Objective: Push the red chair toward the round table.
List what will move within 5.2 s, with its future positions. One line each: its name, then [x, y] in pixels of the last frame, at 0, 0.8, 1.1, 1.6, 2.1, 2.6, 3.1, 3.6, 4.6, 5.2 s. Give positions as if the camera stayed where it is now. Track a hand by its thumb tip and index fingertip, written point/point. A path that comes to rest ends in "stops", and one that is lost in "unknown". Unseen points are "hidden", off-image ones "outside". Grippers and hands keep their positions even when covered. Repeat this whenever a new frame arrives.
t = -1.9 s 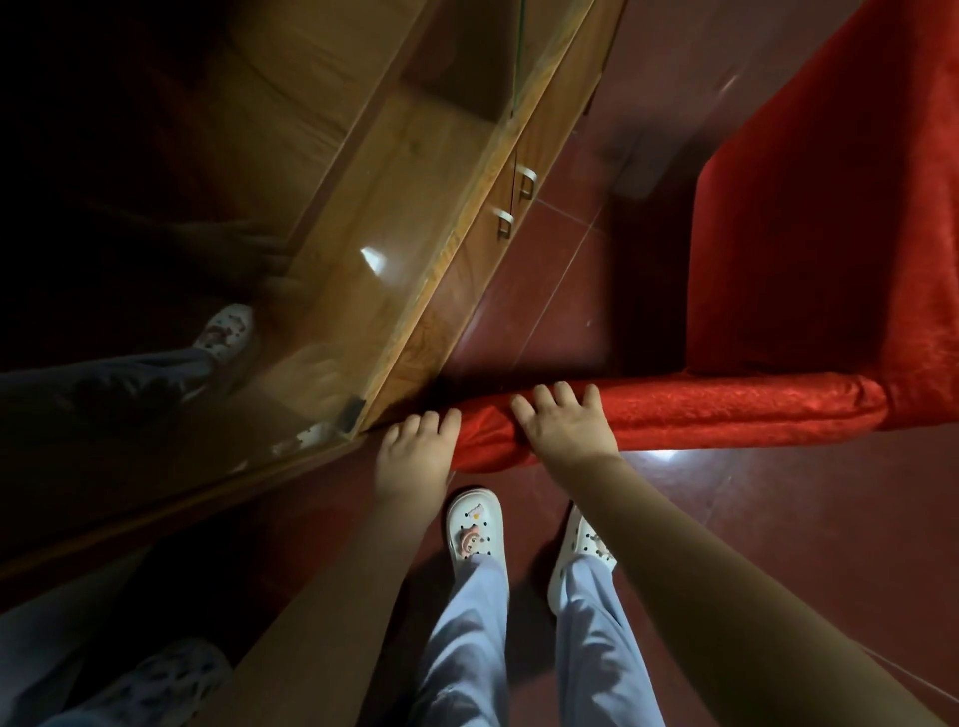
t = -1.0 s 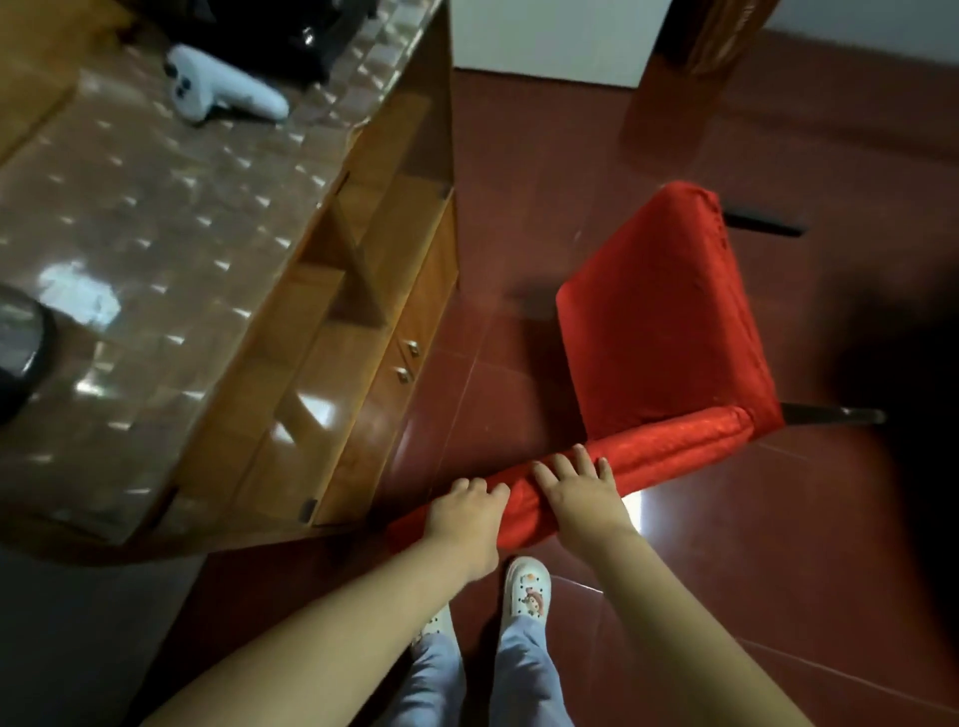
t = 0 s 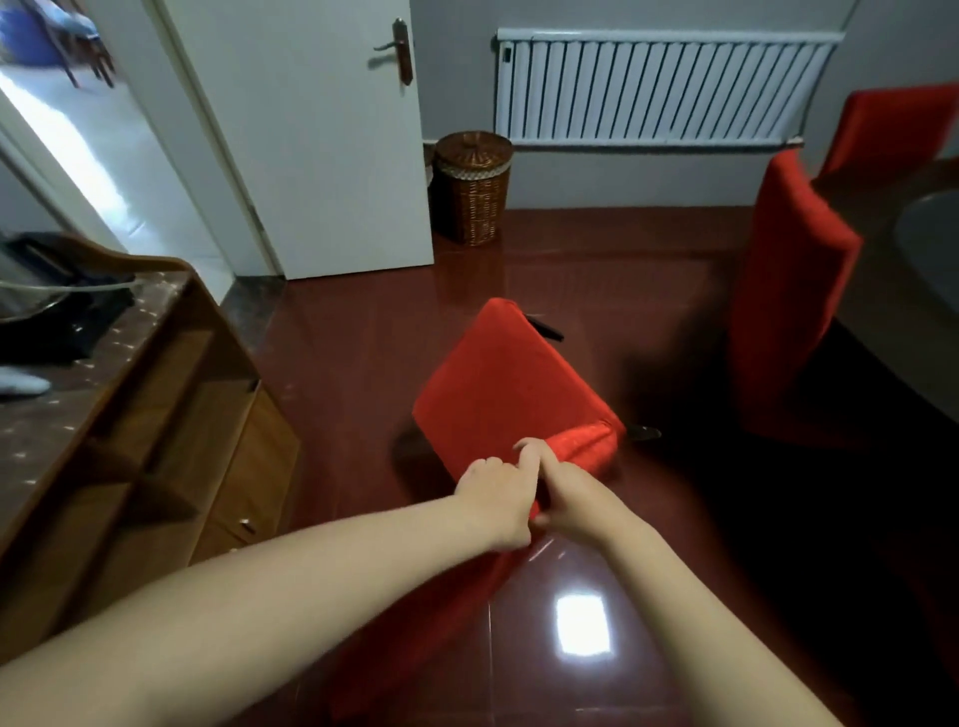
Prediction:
red fabric-covered chair: [509, 465] [545, 328] [558, 318] [569, 317] [571, 361] [568, 412] [581, 444] [605, 451] [750, 504] [751, 459]
left hand: [517, 512]/[522, 440] [475, 410]/[463, 336] [515, 353]/[499, 330] [486, 378]/[498, 334] [474, 411]/[498, 364] [479, 413]/[514, 388] [491, 416]/[530, 404] [537, 381]/[585, 372] [710, 405]/[746, 387] [686, 383]/[712, 358]
right hand: [538, 522]/[517, 447] [633, 328]/[636, 302] [637, 338]/[626, 229] [598, 325]/[584, 297] [594, 409]/[600, 383] [559, 479]/[566, 415] [557, 505]/[582, 452] [605, 511]/[630, 468] [739, 536]/[777, 527] [761, 470]/[787, 465]

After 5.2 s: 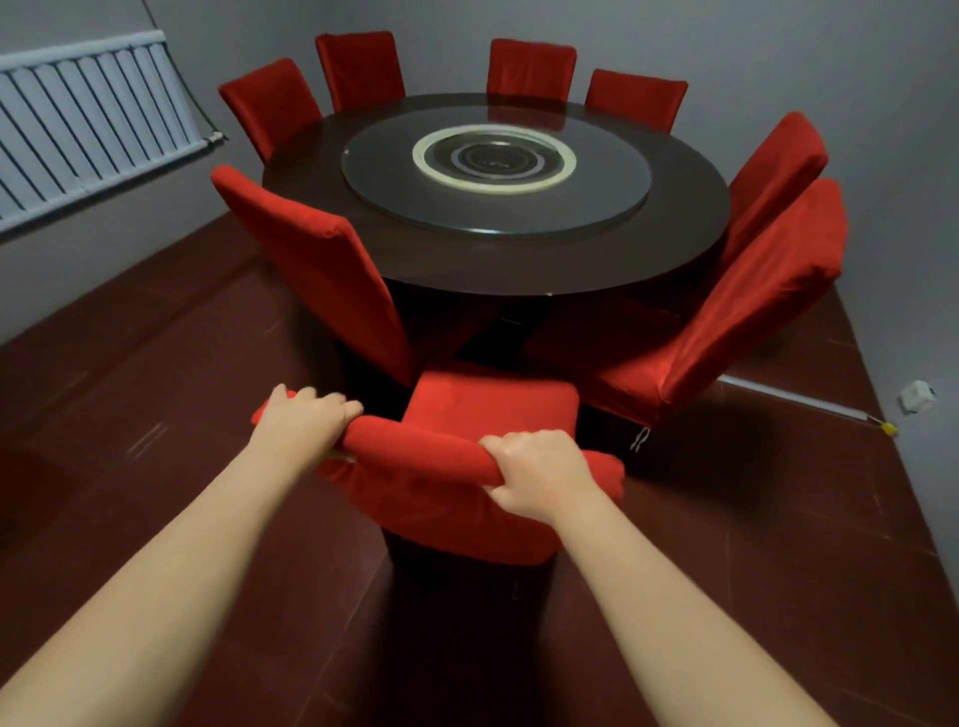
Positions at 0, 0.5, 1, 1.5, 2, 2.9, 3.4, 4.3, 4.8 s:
red fabric-covered chair: [465, 472] [488, 448] [502, 429] [501, 445] [500, 444] [646, 329] stops
left hand: [360, 453]/[355, 410] [402, 410]/[390, 369] [444, 376]/[426, 344] [446, 420]/[429, 379] [442, 429]/[425, 379] [729, 179]/[752, 183] outside [890, 76]/[892, 71] [813, 82]/[806, 79]
right hand: [477, 472]/[482, 445] [529, 425]/[540, 397] [562, 374]/[576, 355] [568, 432]/[578, 405] [542, 437]/[560, 397] [900, 225]/[846, 215] outside outside [861, 41]/[842, 45]

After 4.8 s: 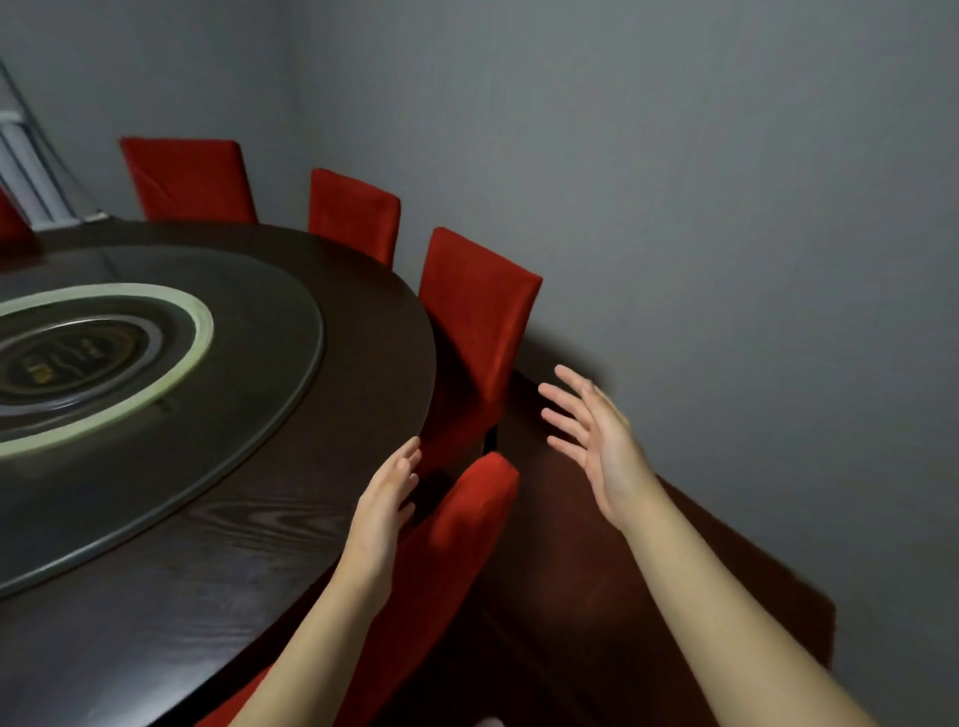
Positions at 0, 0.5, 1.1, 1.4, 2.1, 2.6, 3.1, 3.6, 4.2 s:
red fabric-covered chair: [427, 577] [427, 577] [427, 577] [406, 609] [470, 543] [500, 528] [464, 558] stops
left hand: [406, 460]/[419, 437] [492, 436]/[457, 412] [409, 462]/[373, 452] [444, 582]/[361, 547] [497, 530]/[451, 500] [522, 487]/[477, 494] unknown
right hand: [581, 381]/[555, 368] [467, 380]/[446, 373] [455, 401]/[421, 411] [501, 553]/[428, 497] [521, 456]/[476, 445] [529, 462]/[486, 457] outside unknown

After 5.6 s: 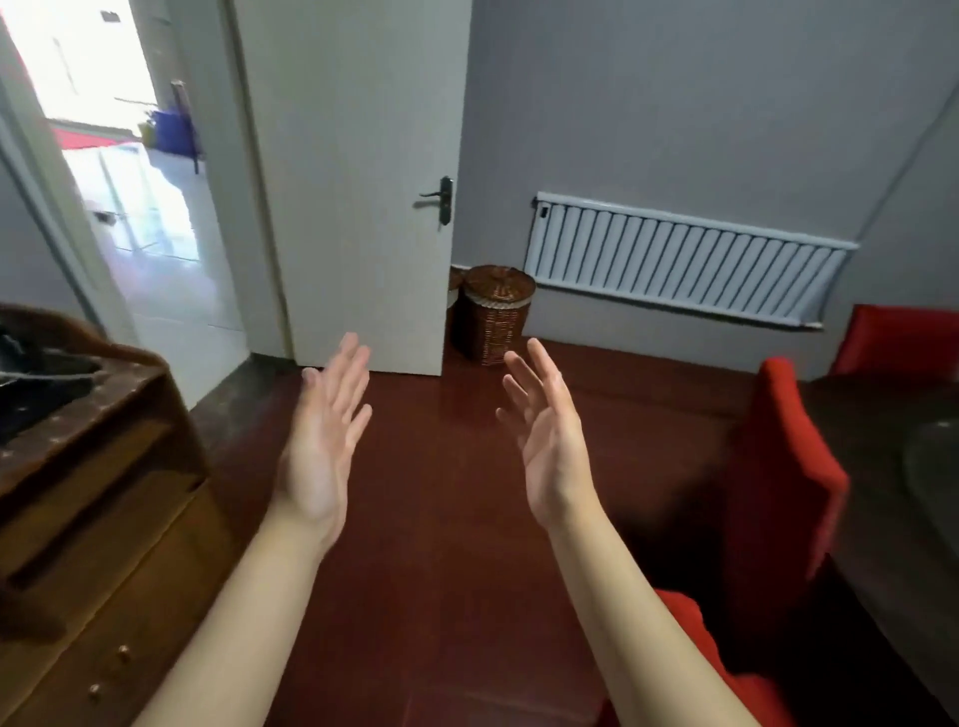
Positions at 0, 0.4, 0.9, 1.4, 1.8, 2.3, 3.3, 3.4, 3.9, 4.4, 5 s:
red fabric-covered chair: [779, 495] [779, 495] [779, 495] [779, 495] [779, 495] [771, 481] [740, 410] [741, 407] [730, 402] stops
left hand: [315, 365]/[363, 336] [558, 264]/[577, 246] [634, 230]/[653, 219] [773, 285]/[794, 275] [809, 340]/[833, 344] [767, 388]/[796, 387] [763, 336]/[791, 342] [761, 334]/[788, 341] [790, 280]/[800, 297] [734, 284]/[744, 295] [816, 412]/[845, 446]
right hand: [545, 369]/[528, 338] [648, 291]/[646, 277] [698, 254]/[705, 253] [830, 320]/[843, 323] [812, 357]/[845, 368] [773, 412]/[811, 414] [751, 342]/[779, 349] [752, 331]/[777, 346] [781, 303]/[800, 312] [694, 285]/[728, 316] [805, 437]/[860, 486]

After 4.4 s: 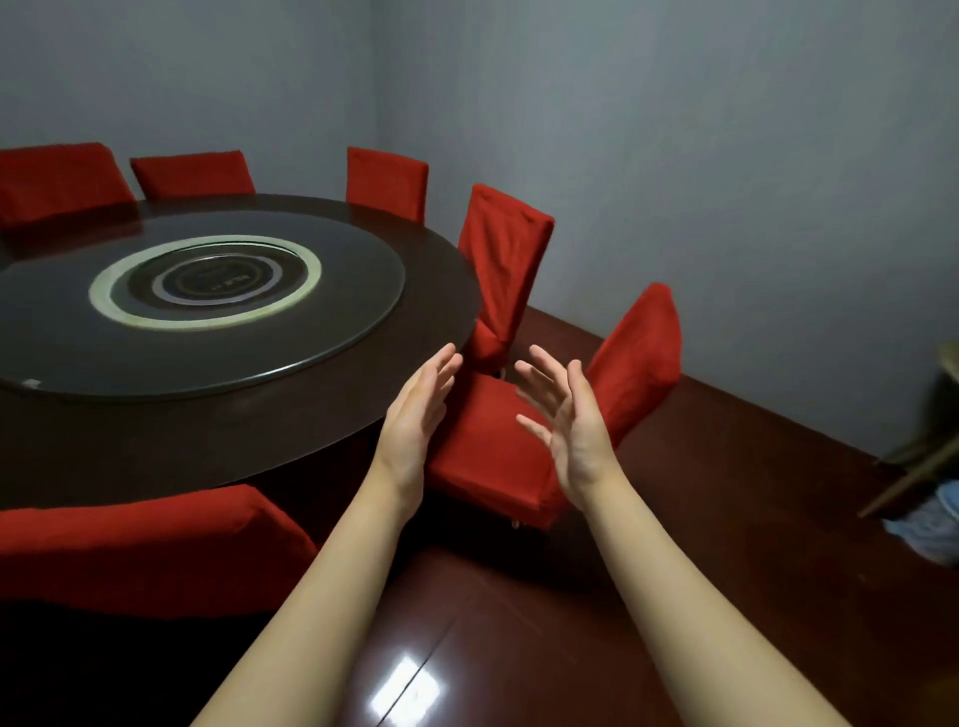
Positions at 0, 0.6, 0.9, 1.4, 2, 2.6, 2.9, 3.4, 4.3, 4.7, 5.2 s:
red fabric-covered chair: [599, 412] [599, 412] [599, 412] [599, 412] [582, 400] [543, 393] [540, 392] [537, 387] [540, 398] [527, 390] [535, 396]
left hand: [433, 363]/[460, 346] [574, 291]/[581, 282] [584, 272]/[585, 266] [668, 298]/[651, 292] [652, 364]/[634, 350] [597, 356]/[580, 334] [583, 339]/[563, 325] [577, 327]/[553, 317] [583, 347]/[552, 336] [567, 339]/[537, 330] [580, 350]/[552, 341]
right hand: [571, 362]/[528, 349] [663, 268]/[630, 268] [644, 256]/[615, 261] [651, 283]/[635, 285] [649, 335]/[630, 325] [599, 313]/[581, 306] [595, 312]/[576, 300] [590, 298]/[578, 289] [605, 320]/[589, 297] [589, 310]/[579, 294] [600, 320]/[590, 308]

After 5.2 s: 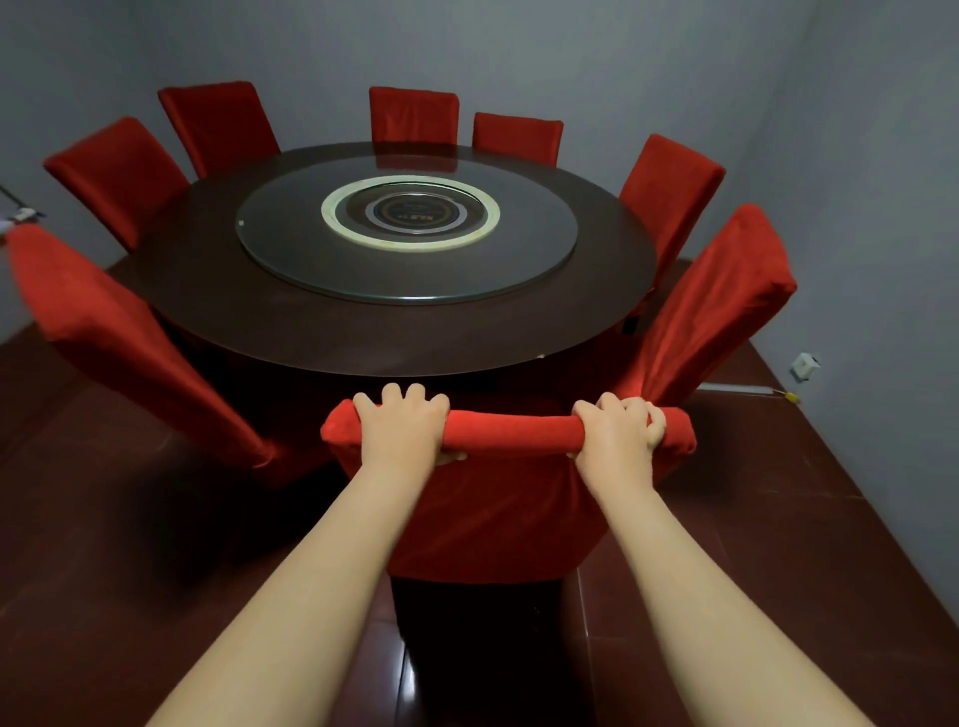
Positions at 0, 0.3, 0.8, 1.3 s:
red fabric-covered chair: [494, 487] [506, 461] [501, 507] [500, 508]
left hand: [464, 455]/[433, 410] [476, 420]/[445, 384] [458, 485]/[435, 439] [464, 490]/[442, 443]
right hand: [576, 449]/[574, 420] [596, 408]/[585, 396] [584, 490]/[580, 458] [571, 490]/[570, 441]

